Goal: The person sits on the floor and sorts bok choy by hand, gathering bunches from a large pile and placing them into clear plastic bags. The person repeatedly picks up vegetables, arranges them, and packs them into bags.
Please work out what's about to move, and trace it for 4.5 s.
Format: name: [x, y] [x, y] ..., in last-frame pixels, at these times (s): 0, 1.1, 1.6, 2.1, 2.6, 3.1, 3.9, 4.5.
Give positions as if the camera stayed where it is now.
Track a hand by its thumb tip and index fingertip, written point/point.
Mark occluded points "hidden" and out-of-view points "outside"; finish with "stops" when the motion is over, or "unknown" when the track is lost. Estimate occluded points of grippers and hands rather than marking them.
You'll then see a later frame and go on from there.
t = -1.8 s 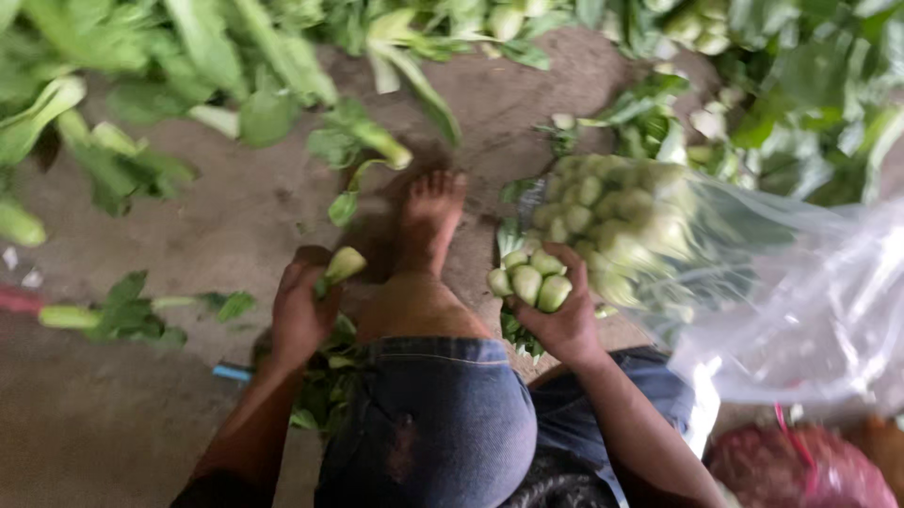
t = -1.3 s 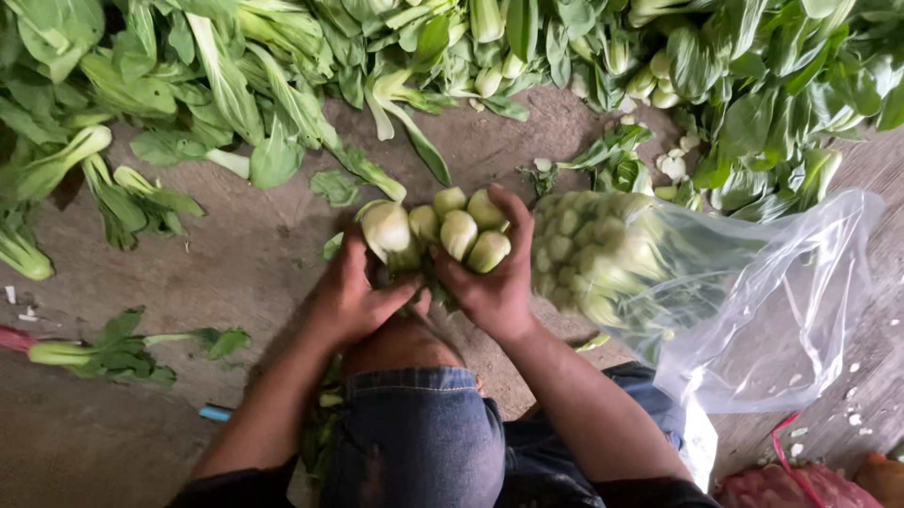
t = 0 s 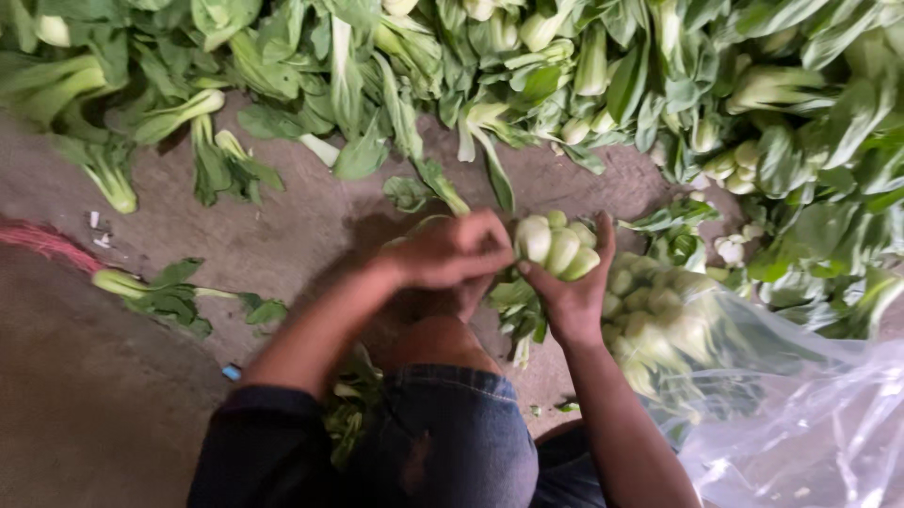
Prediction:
clear plastic bag of bok choy: [742, 367] [742, 367] [742, 367] [742, 367] [742, 367] [742, 367] [742, 367] [703, 407]
bunch of bok choy: [555, 247] [597, 286] [568, 286] [557, 275] [562, 273] [574, 293] outside [766, 458]
left hand: [497, 260]/[492, 247] [460, 300]/[442, 194] [533, 328]/[522, 227] [524, 307]/[511, 237] [529, 314]/[526, 218] [533, 330]/[534, 221] [753, 424]/[732, 359] [620, 426]/[620, 413]
right hand: [525, 267]/[601, 218] [552, 320]/[677, 259] [541, 335]/[684, 265] [544, 286]/[637, 256] [564, 326]/[623, 246] [531, 370]/[656, 278] outside [748, 440]/[868, 466]

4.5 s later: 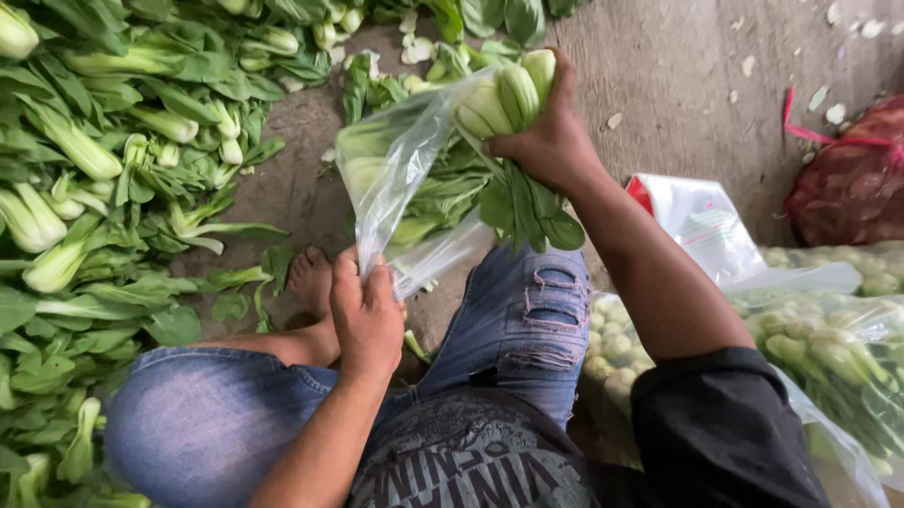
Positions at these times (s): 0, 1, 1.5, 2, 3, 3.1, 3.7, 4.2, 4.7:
clear plastic bag of bok choy: [417, 176] [455, 171] [447, 162] [366, 153] [290, 223] [284, 227] [303, 220] [310, 216] [331, 200]
bunch of bok choy: [516, 134] [573, 298] [819, 219] [722, 173] [331, 233] [335, 235] [335, 233] [329, 229] [360, 200]
left hand: [373, 262]/[375, 253] [442, 45]/[440, 37] [434, 290]/[448, 302] [326, 263]/[333, 255] [231, 293]/[239, 292] [225, 296]/[232, 297] [236, 290]/[241, 292] [230, 283]/[232, 285] [253, 249]/[256, 241]
right hand: [492, 142]/[554, 46] [573, 307]/[600, 229] [888, 238]/[848, 175] [731, 207]/[723, 110] [350, 270]/[288, 237] [347, 266]/[290, 237] [329, 276]/[297, 228] [327, 282]/[292, 235] [352, 261]/[314, 225]

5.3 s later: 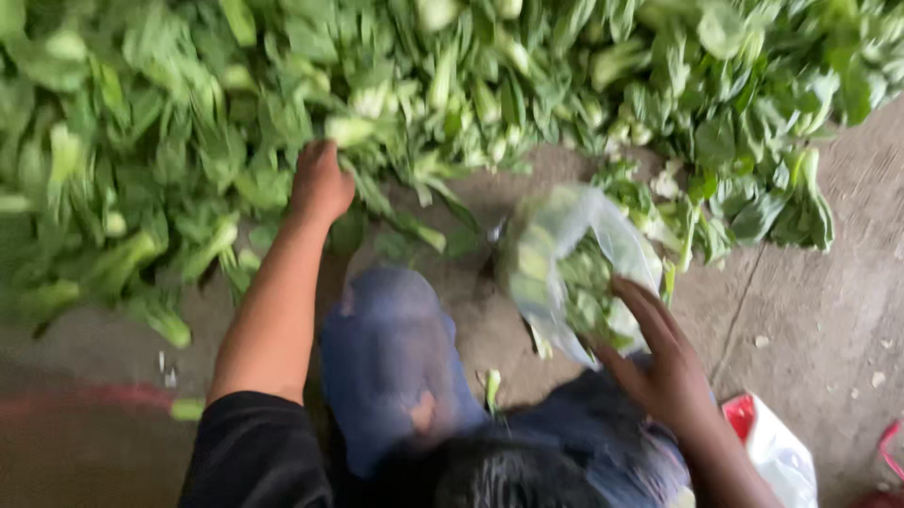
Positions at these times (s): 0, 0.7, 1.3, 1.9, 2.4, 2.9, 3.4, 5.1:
bunch of bok choy: hidden [434, 192] [455, 234] [477, 267] [520, 341] [428, 274] [428, 288] [475, 305]
left hand: [347, 164]/[335, 132] [403, 179]/[390, 135] [328, 183]/[306, 121] [393, 228]/[447, 203] [358, 144]/[350, 122] [411, 341]/[421, 299] [403, 312]/[403, 258] [162, 237]/[148, 221]
right hand: [596, 349]/[619, 288] [419, 211]/[452, 157] [443, 266]/[467, 196] [457, 302]/[520, 241] [496, 354]/[541, 294] [447, 259]/[468, 221] [400, 342]/[467, 246] [442, 335]/[504, 237]

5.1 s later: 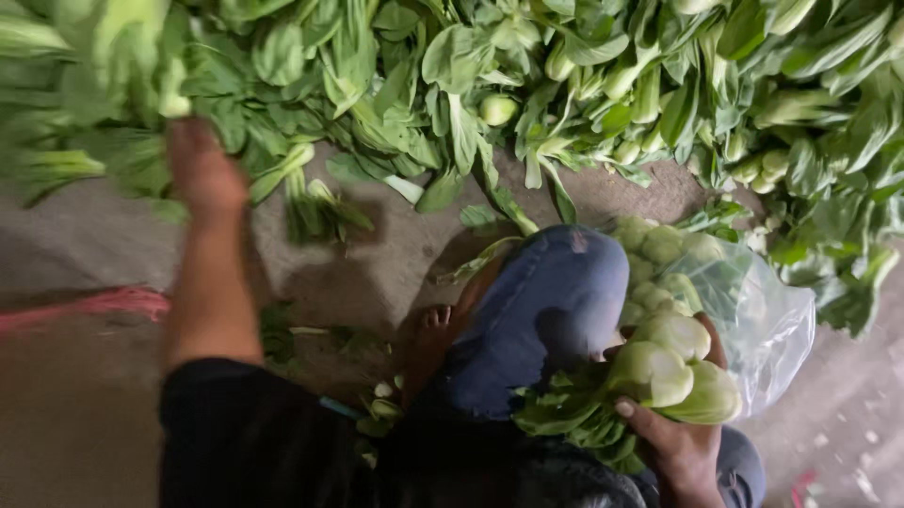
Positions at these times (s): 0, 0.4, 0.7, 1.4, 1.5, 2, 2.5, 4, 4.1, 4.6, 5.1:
clear plastic bag of bok choy: [713, 296] [713, 296] [713, 296] [713, 296] [713, 296] [674, 315] [721, 324] [774, 362] [785, 360] [754, 343] [773, 343]
bunch of bok choy: [657, 378] [620, 353] [508, 357] outside outside outside [824, 379] [770, 332] [767, 324] [765, 321] [791, 330]
left hand: [231, 136]/[214, 109] [249, 187]/[210, 145] [410, 360]/[435, 280] outside/[820, 376] outside [733, 258]/[732, 242] [815, 254]/[802, 241] [856, 291]/[845, 281] [865, 291]/[855, 281] [852, 261]/[841, 251] [838, 288]/[859, 236]
right hand: [617, 402]/[700, 310] [567, 398]/[658, 287] [508, 413]/[566, 270] outside/[763, 415] outside/[890, 461] outside/[900, 406] [729, 367]/[829, 332] [681, 263]/[704, 244] [681, 251]/[694, 237] [710, 256]/[709, 245] [694, 268]/[716, 247]

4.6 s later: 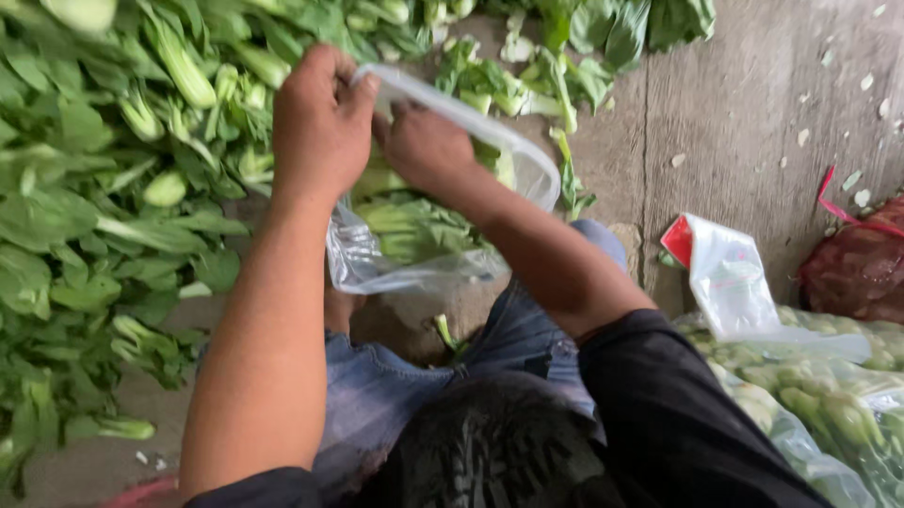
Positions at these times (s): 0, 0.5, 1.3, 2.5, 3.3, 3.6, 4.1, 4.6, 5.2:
clear plastic bag of bok choy: [438, 190] [442, 184] [429, 192] [569, 252] [521, 220] [455, 215] stops
bunch of bok choy: [452, 155] [457, 150] [426, 163] hidden hidden hidden hidden hidden hidden
bunch of bok choy: hidden hidden hidden hidden hidden hidden hidden [76, 224] [310, 251]
left hand: [378, 73]/[358, 77] [375, 114]/[314, 69] [342, 229]/[328, 216] [583, 115]/[588, 112] [172, 189]/[156, 172] [120, 142]/[106, 118] [152, 220]/[134, 201] [98, 228]/[50, 218] [7, 202]/outside
right hand: [385, 138]/[394, 122] [378, 162]/[373, 131] [393, 271]/[362, 227] [535, 301]/[522, 292] [592, 271]/[576, 264] [578, 319]/[568, 317] [412, 334]/[414, 312] [258, 279]/[255, 239] [288, 272]/[307, 212]

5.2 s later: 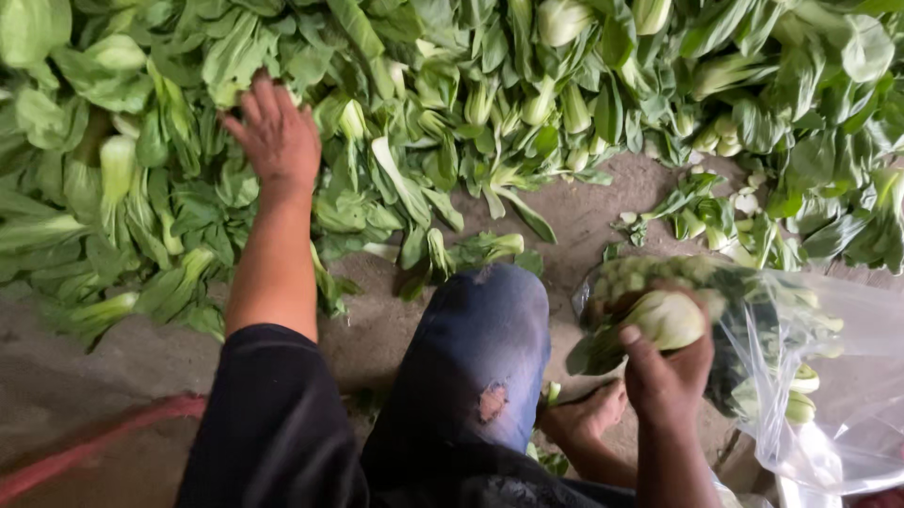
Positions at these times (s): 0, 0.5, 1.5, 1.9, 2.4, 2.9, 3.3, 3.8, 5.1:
bunch of bok choy: [657, 322] [640, 335] [686, 386] [655, 323] [574, 280] [612, 301] [490, 298] [701, 368] [560, 324]
left hand: [304, 107]/[277, 91] [308, 158]/[270, 130] [375, 112]/[325, 99] [373, 200]/[352, 166] [486, 336]/[507, 292] [322, 204]/[289, 181] [429, 307]/[450, 240] [380, 187]/[384, 144] [545, 376]/[511, 249]
right hand: [629, 329]/[660, 285] [594, 342]/[643, 293] [695, 390]/[735, 324] [632, 348]/[696, 268] [529, 311]/[634, 223] [566, 346]/[645, 230] [455, 361]/[517, 242] [701, 399]/[721, 315] [545, 393]/[613, 280]

